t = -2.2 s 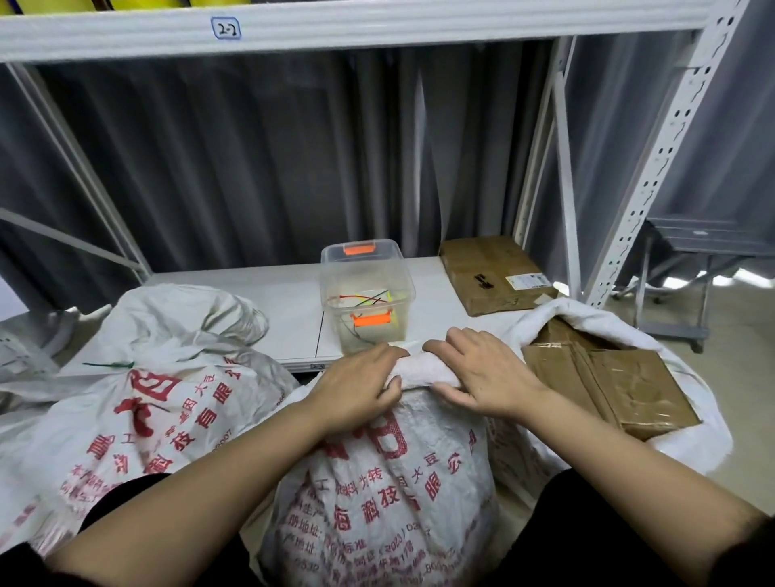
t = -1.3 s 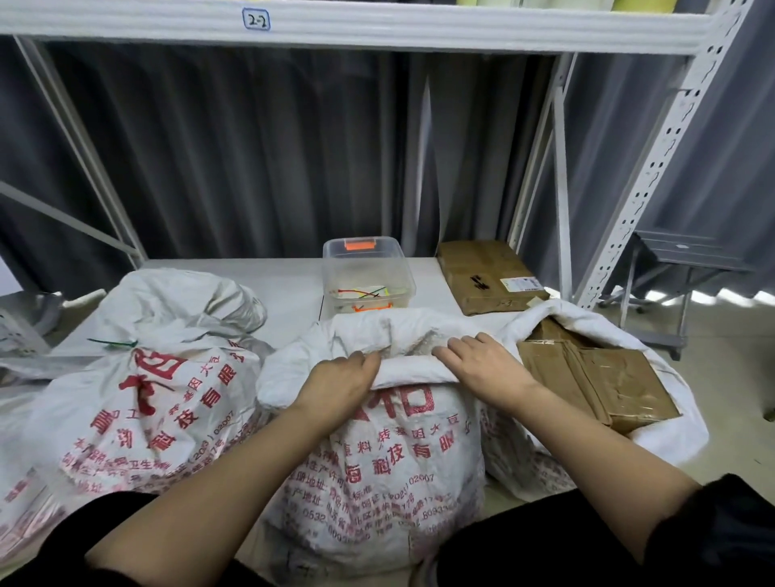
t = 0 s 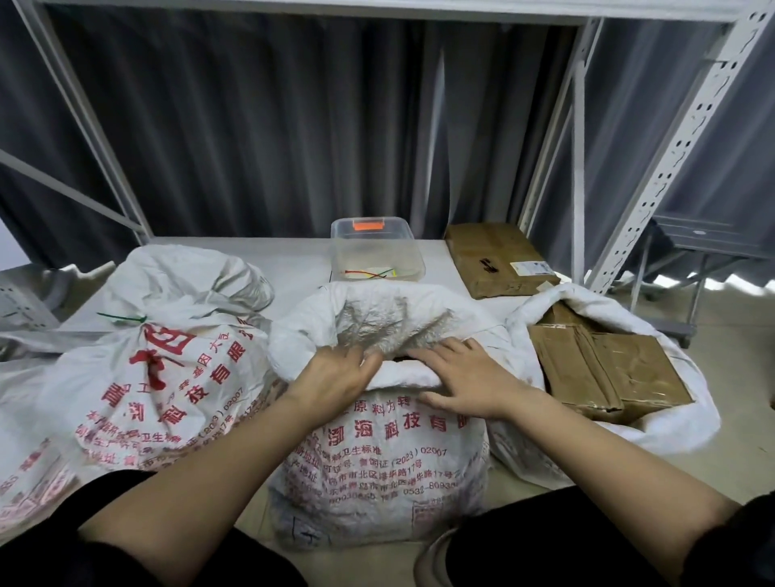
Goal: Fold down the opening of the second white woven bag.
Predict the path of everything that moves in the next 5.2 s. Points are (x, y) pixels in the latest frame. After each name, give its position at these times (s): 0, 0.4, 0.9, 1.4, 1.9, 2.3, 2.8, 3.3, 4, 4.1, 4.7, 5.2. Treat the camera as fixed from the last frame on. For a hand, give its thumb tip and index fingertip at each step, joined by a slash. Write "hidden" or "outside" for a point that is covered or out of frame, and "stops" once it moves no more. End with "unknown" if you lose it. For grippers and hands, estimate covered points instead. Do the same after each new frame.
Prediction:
white woven bag with red print: (385, 418) (381, 417) (382, 420) (381, 413) (387, 410) (385, 406) (384, 409) (365, 415) (375, 420) (375, 416) (368, 410) (373, 410)
left hand: (345, 370)/(362, 359) (360, 389)/(366, 365) (342, 380)/(350, 387) (323, 384)/(306, 352) (306, 399)/(309, 367) (302, 362)/(290, 338) (283, 370)/(295, 352) (287, 356)/(273, 353) (315, 354)/(298, 341) (313, 341)/(302, 334) (347, 332)/(338, 308) (330, 311)/(330, 330)
right hand: (418, 388)/(405, 347) (393, 385)/(398, 372) (362, 389)/(360, 379) (358, 415)/(358, 395) (311, 391)/(338, 358) (327, 427)/(300, 380) (290, 367)/(279, 332) (278, 353)/(283, 341) (302, 325)/(301, 332) (303, 316)/(300, 318) (346, 319)/(348, 321) (383, 321)/(386, 323)

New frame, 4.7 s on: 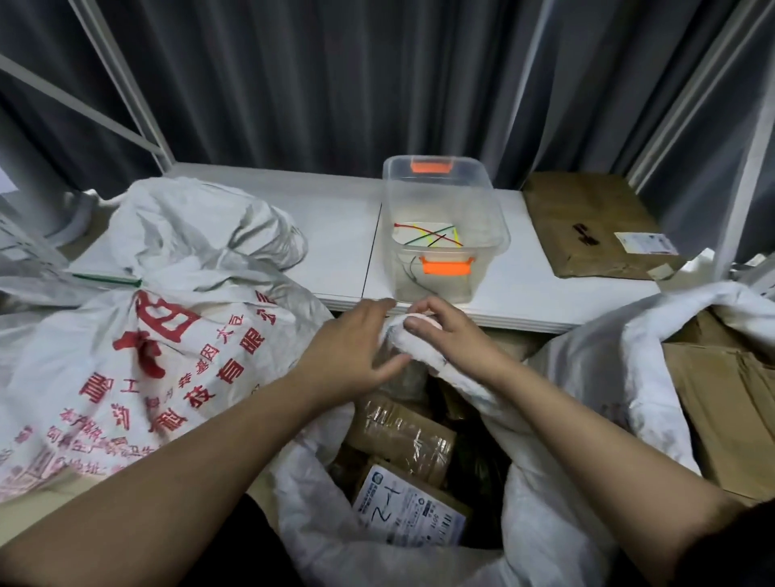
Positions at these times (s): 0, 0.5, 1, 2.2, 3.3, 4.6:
white woven bag with red print: (430, 466) (433, 453) (435, 445) (444, 442) (424, 446) (435, 475)
left hand: (407, 346)/(393, 301) (381, 298)/(378, 326) (440, 309)/(418, 306) (506, 351)/(501, 305) (569, 472)/(532, 363) (362, 471)/(315, 442)
right hand: (404, 320)/(408, 322) (456, 324)/(458, 325) (463, 328)/(470, 297) (525, 328)/(515, 333) (568, 348)/(565, 329) (578, 441)/(582, 416)

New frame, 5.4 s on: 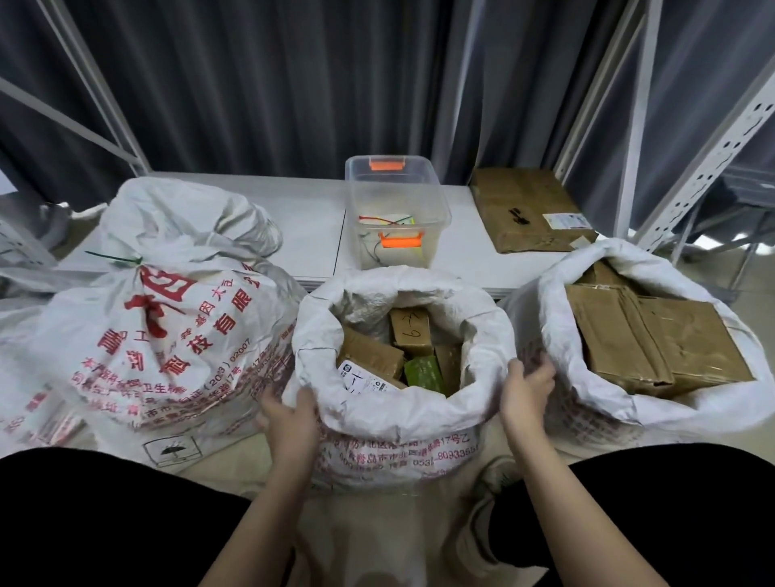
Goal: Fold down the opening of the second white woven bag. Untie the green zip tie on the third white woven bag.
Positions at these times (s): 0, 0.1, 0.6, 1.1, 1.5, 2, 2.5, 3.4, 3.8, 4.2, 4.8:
white woven bag with red print: (400, 381) (400, 380) (385, 394) (396, 385) (397, 385) (398, 403) (408, 372) (406, 349) (406, 350) (400, 365) (405, 333)
left hand: (306, 387)/(278, 384) (306, 352)/(270, 334) (338, 353)/(322, 319) (297, 349)/(316, 350) (321, 335)/(301, 314) (377, 289)/(363, 287) (366, 250)/(364, 259) (368, 382)/(344, 348) (360, 377)/(342, 356) (340, 326)/(336, 345) (312, 197)/(312, 209)
right hand: (516, 359)/(540, 354) (500, 326)/(543, 318) (459, 350)/(471, 331) (498, 331)/(485, 332) (485, 319)/(497, 304) (426, 289)/(433, 289) (452, 238)/(452, 249) (472, 377)/(481, 338) (476, 363)/(485, 347) (492, 311)/(496, 309) (474, 192)/(470, 196)

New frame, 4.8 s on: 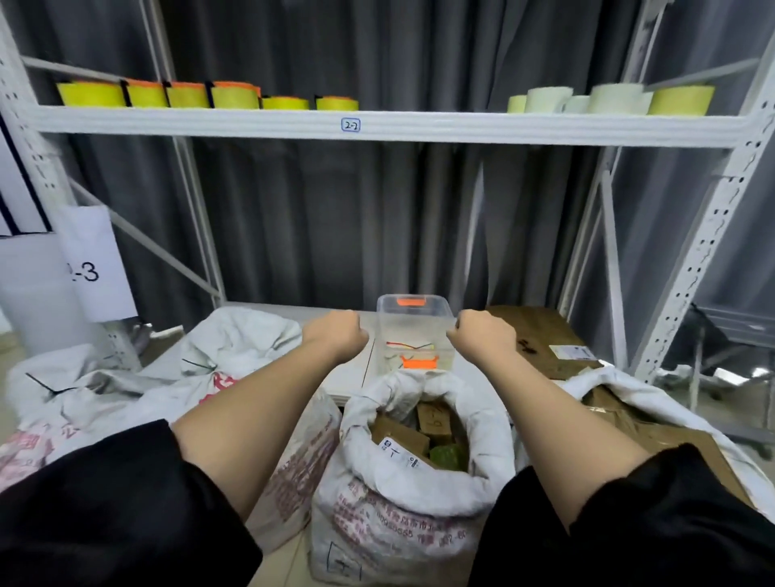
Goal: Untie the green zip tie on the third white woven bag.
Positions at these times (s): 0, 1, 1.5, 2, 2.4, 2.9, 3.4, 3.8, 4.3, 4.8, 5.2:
white woven bag with red and blue print: (218, 393) (238, 431) (237, 429) (223, 425) (230, 419) (236, 409) (224, 407) (224, 408) (220, 403) (215, 400) (208, 399)
green zip tie: (202, 366) (202, 366) (202, 366) (215, 361) (219, 358) (234, 352) (232, 352) (230, 356) (224, 359) stops
left hand: (352, 325)/(351, 333) (218, 383)/(198, 379) (221, 381)/(222, 373) (206, 349)/(216, 365) (221, 350)/(228, 361) (232, 339)/(231, 345) (227, 339)/(227, 345) stops
right hand: (462, 325)/(462, 328) (222, 380)/(231, 352) (221, 362)/(251, 354) (219, 361)/(231, 362) (223, 358)/(222, 349) (236, 355)/(232, 345) (234, 353)/(228, 345) (229, 359)/(228, 354) (224, 354)/(221, 354) stops

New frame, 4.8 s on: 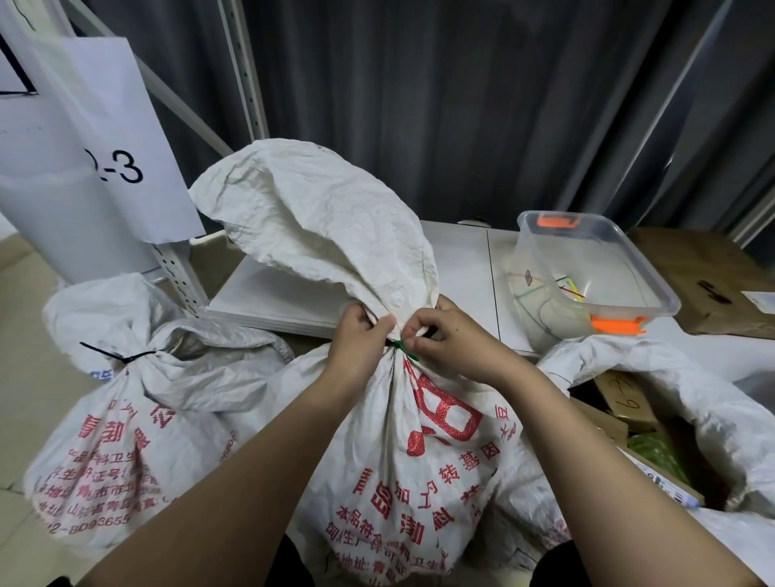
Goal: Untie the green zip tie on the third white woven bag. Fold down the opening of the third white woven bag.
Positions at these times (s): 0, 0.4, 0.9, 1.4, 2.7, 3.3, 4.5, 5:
white woven bag with red and blue print: (400, 411) (392, 412) (395, 404) (395, 408) (377, 379) (377, 379) (377, 379) (382, 389)
green zip tie: (401, 346) (399, 344) (412, 335) (411, 338) (597, 316) (648, 301) (584, 264) hidden
left hand: (391, 313)/(387, 306) (388, 309)/(385, 305) (391, 330)/(384, 320) (398, 345)/(394, 338) (527, 312)/(524, 315) (579, 236)/(579, 240) (475, 308)/(470, 310) (369, 311)/(339, 273)
right hand: (402, 341)/(401, 341) (401, 338)/(399, 339) (409, 332)/(410, 336) (405, 333)/(405, 339) (611, 243)/(598, 213) (658, 347)/(686, 342) (596, 265)/(596, 279) (434, 297)/(443, 304)

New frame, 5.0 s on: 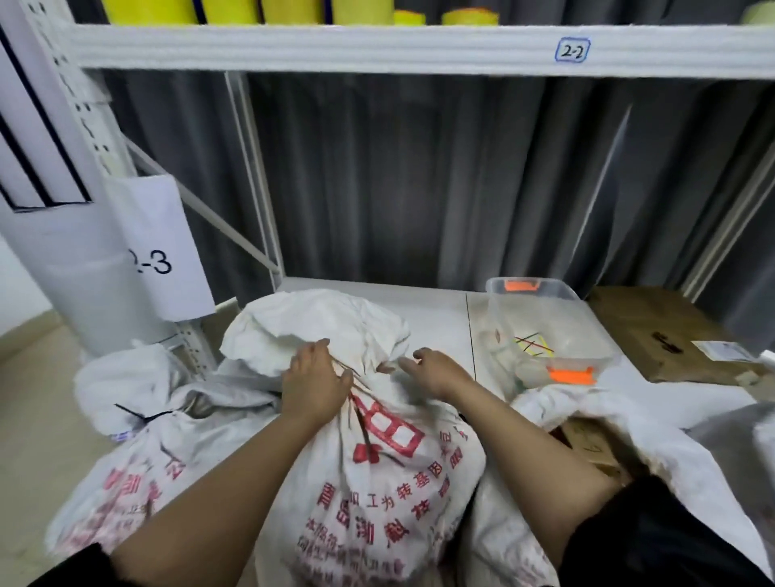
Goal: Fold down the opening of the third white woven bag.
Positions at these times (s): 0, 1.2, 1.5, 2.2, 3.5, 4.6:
white woven bag with red and blue print: (369, 442) (365, 391) (372, 376) (382, 349) (375, 317) (322, 317)
left hand: (348, 369)/(325, 339) (384, 236)/(382, 195) (386, 259)/(400, 252) (402, 216)/(387, 192) (164, 78)/(170, 84) (384, 24)/(390, 18)
right hand: (399, 356)/(410, 361) (384, 217)/(424, 194) (496, 163)/(459, 193) (511, 171)/(501, 181) outside (495, 48)/(529, 97)

